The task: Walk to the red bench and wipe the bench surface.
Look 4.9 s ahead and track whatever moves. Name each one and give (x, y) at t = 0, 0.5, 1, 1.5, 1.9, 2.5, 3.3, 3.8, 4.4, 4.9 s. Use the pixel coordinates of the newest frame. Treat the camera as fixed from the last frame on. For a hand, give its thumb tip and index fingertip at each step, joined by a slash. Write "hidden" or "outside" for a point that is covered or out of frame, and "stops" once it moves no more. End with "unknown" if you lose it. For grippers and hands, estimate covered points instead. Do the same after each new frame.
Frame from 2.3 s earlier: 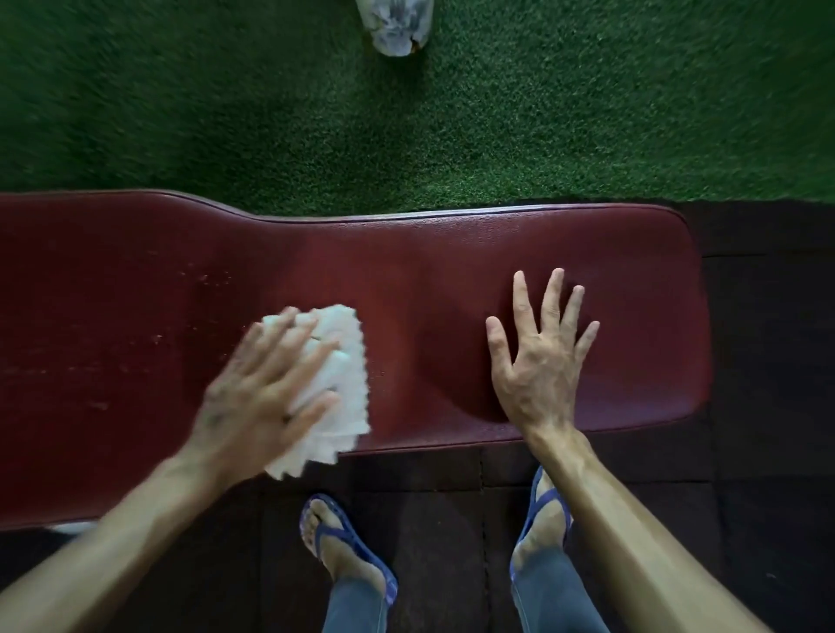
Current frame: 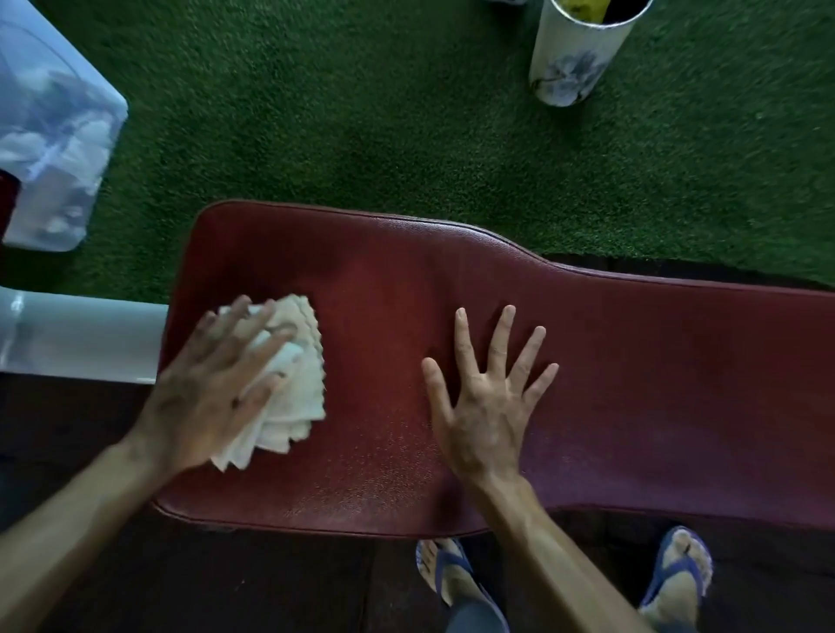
white cleaning cloth: hidden hidden (351, 296) (242, 274) (351, 431) (438, 450) (561, 375) (661, 462) (772, 429) (796, 366)

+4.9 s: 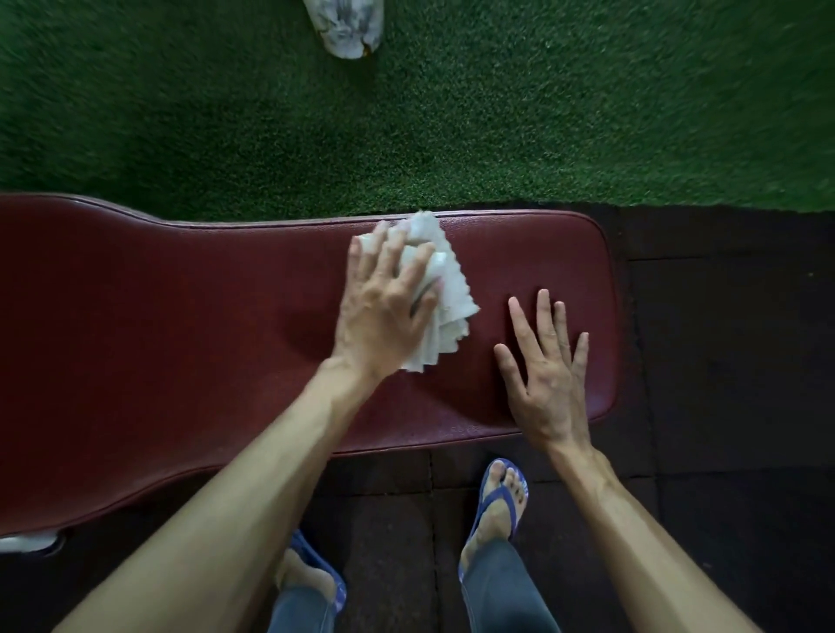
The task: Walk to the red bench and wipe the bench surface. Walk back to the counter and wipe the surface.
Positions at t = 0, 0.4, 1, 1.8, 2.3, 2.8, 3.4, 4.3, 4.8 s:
white cleaning cloth: (417, 290) (468, 361) (563, 295) (478, 332) (484, 319) (537, 405) outside outside outside
left hand: (433, 283)/(421, 255) (408, 318)/(397, 275) (389, 316)/(372, 267) (387, 315)/(371, 267) (385, 315)/(372, 270) (419, 396)/(403, 358) outside unknown
right hand: (503, 344)/(516, 299) (511, 342)/(524, 303) (532, 278)/(571, 254) (433, 360)/(460, 299) (429, 346)/(471, 293) (527, 411)/(535, 371) outside unknown

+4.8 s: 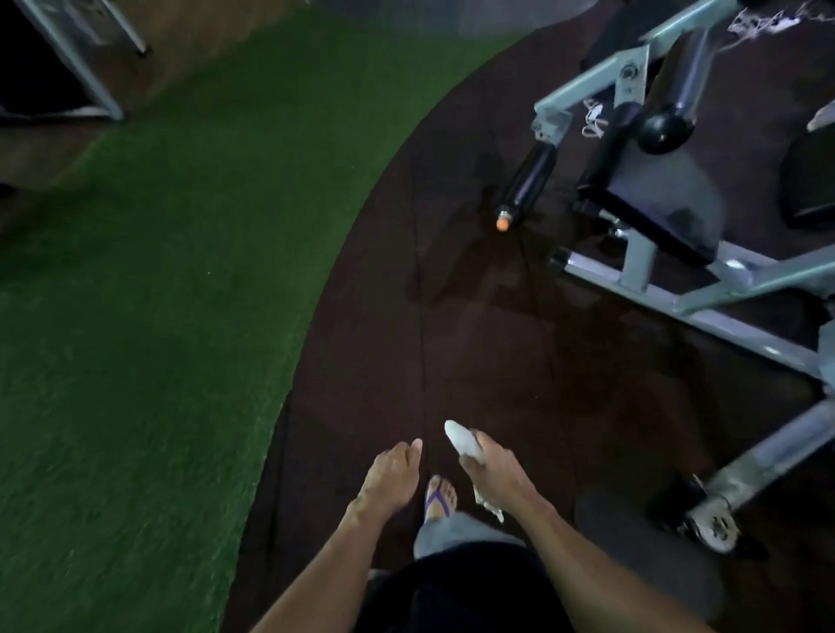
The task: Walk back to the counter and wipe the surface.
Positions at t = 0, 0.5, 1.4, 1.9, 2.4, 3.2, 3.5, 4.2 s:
white cleaning cloth: (467, 450) (452, 235) (436, 33) outside outside outside outside outside
left hand: (417, 443)/(412, 471) (417, 219)/(415, 243) (413, 24)/(413, 43) outside outside outside outside outside
right hand: (464, 457)/(468, 439) (450, 234)/(450, 232) (434, 30)/(435, 35) outside outside outside outside outside

